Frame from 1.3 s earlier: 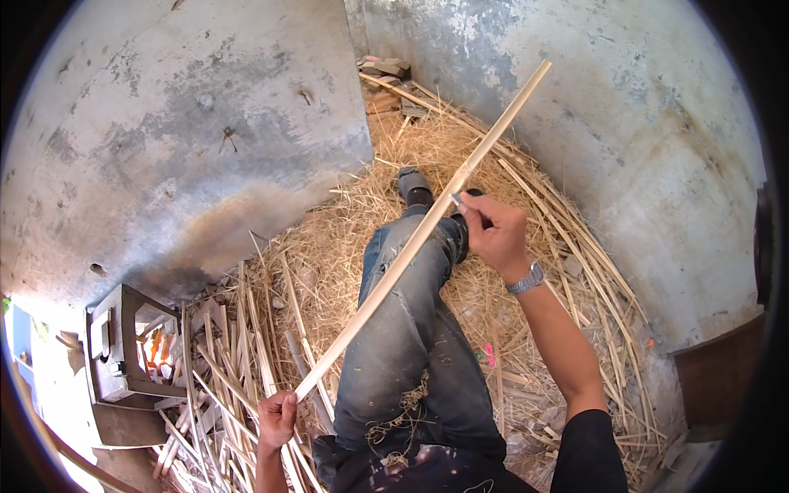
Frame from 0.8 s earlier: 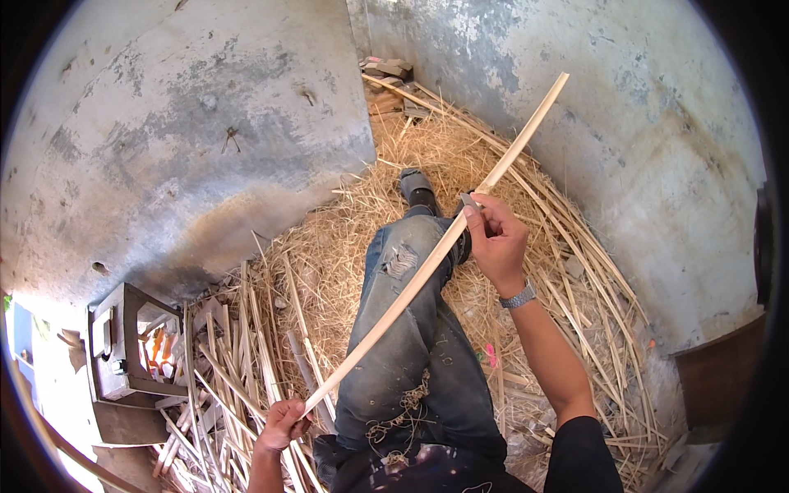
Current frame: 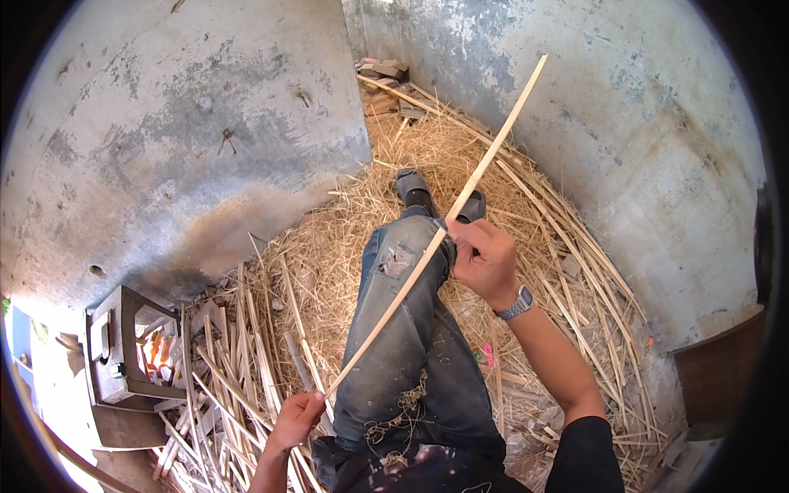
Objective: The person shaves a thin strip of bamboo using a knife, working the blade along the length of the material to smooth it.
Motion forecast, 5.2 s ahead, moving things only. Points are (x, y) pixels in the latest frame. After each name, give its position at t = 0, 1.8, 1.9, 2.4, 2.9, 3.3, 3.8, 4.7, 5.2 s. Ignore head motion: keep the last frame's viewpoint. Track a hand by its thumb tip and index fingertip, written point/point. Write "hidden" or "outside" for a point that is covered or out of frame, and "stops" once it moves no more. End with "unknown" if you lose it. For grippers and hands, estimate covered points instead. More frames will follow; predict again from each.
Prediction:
small pink-handled knife: (445, 227) (472, 212) (411, 293) (448, 220) (464, 202) (440, 240) (469, 202) (424, 283) (446, 233)
left hand: (319, 392)/(318, 418) (336, 394)/(334, 416) (337, 393)/(338, 415) (338, 392)/(336, 415) (343, 390)/(340, 406) (346, 391)/(340, 402) (346, 391)/(340, 398) (354, 391)/(348, 399) (357, 385)/(350, 392)
right hand: (466, 228)/(454, 216) (474, 230)/(469, 222) (445, 276)/(436, 271) (468, 232)/(457, 219) (471, 226)/(460, 214) (452, 257)/(441, 242) (474, 213)/(475, 202) (432, 294)/(429, 282) (449, 252)/(446, 238)

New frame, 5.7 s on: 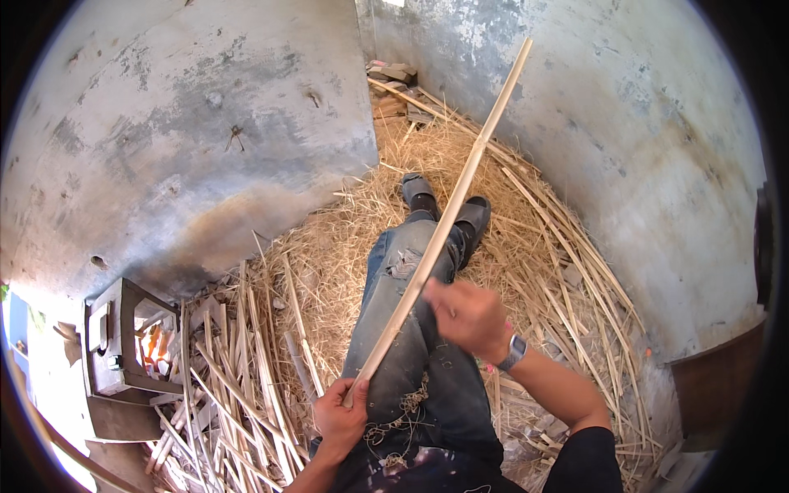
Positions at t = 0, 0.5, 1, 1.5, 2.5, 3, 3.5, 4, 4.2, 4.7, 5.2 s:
long thin bamboo strip: (450, 216) (450, 210) (445, 214) (436, 209) (435, 219) (443, 217) (452, 211) (443, 210) (444, 211) (446, 205) (441, 194)
small pink-handled knife: (427, 287) (464, 214) (385, 341) (614, 446) (434, 223) (449, 204) (466, 189) (420, 276) (405, 314) (427, 269) (381, 378)
left hand: (364, 380)/(359, 385) (350, 383)/(364, 398) (346, 381)/(371, 397) (343, 384)/(368, 398) (330, 397)/(353, 409) (335, 396)/(359, 407) (342, 395)/(357, 401) (345, 395)/(360, 402) (346, 394)/(362, 402) (367, 377)/(385, 384) (376, 368)/(394, 370)
right hand: (435, 306)/(426, 291) (469, 221)/(471, 211) (411, 335)/(397, 325) unknown

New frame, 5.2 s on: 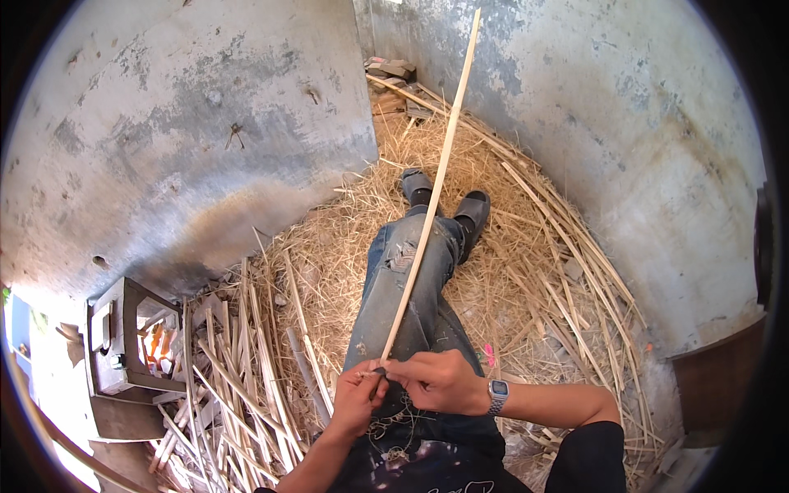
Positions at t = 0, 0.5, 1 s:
long thin bamboo strip: (438, 189) (417, 169) (279, 326)
small pink-handled knife: (381, 371) (457, 314) (472, 316)
left hand: (376, 362)/(394, 364) (430, 354)/(417, 324) (323, 342)/(309, 312)
right hand: (409, 359)/(397, 343) (428, 315)/(425, 301) (471, 320)/(450, 313)

